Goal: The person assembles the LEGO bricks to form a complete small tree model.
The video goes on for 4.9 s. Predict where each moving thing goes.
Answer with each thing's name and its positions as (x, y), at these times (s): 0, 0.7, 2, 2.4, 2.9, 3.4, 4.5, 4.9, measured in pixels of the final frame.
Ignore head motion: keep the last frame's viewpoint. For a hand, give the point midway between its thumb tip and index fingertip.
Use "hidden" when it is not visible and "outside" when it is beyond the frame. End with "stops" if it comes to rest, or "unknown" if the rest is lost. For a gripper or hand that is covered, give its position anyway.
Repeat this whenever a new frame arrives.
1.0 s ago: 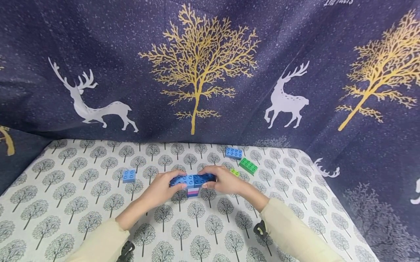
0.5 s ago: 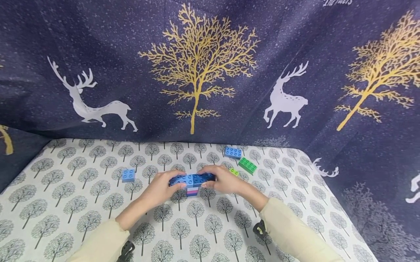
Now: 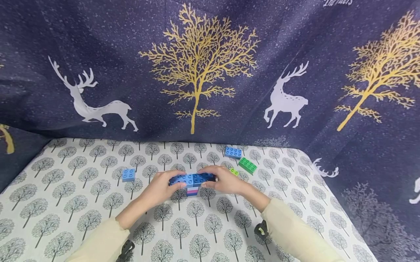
green 2x4 brick: (247, 165) hidden (247, 166) (247, 169) (247, 169) (237, 168) (208, 171) (200, 175)
right hand: (199, 180) (226, 166) (247, 167) (247, 169) (247, 169) (237, 168) (209, 172) (201, 175)

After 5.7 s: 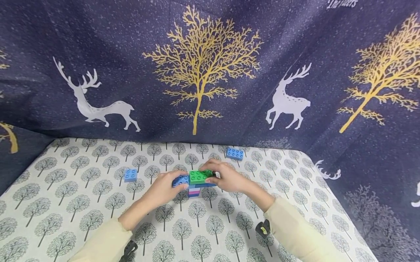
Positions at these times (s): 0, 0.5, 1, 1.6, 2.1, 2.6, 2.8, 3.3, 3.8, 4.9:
left hand: (187, 181) (192, 176) (193, 177) (193, 177) (193, 177) (192, 177) (192, 177) (192, 177) (181, 171) (132, 175)

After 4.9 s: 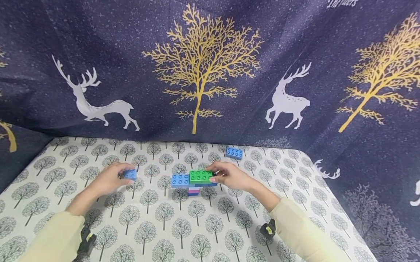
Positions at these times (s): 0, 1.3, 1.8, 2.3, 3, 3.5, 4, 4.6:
light blue 2x2 brick: (130, 175) (150, 177) (166, 173) (178, 174) (184, 176) stops
left hand: (132, 174) (149, 176) (166, 172) (179, 174) (185, 176) stops

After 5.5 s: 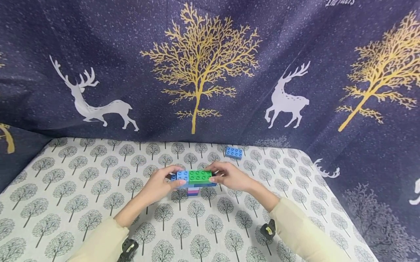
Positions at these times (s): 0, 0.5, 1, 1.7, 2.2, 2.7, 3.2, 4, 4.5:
blue 2x4 brick: (234, 152) (234, 152) (234, 152) (234, 153) (234, 153) (235, 155) (234, 160) (237, 167) (236, 163)
right hand: (206, 177) (206, 175) (224, 161) (233, 158) (233, 155) (233, 157) (233, 159) (238, 167) (237, 164)

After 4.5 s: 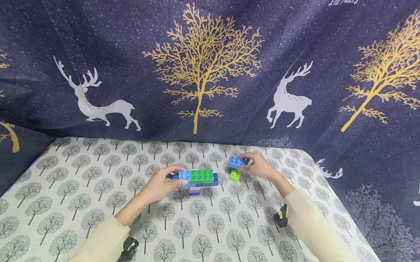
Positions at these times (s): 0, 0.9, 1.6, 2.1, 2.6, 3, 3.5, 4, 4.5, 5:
blue 2x4 brick: (238, 163) (211, 167) (198, 172) stops
right hand: (238, 164) (212, 168) (198, 172) (197, 173) (196, 173) (197, 173) (201, 172) stops

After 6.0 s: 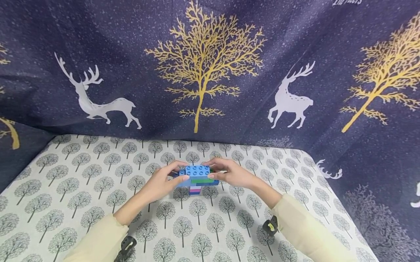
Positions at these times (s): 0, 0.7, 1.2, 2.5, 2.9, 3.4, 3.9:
lime green 2x2 brick: hidden (235, 177) (235, 175) (234, 172) (227, 165) (210, 164) (199, 167)
right hand: (205, 172) (222, 164) (235, 175) (234, 174) (227, 165) (209, 165) (199, 168)

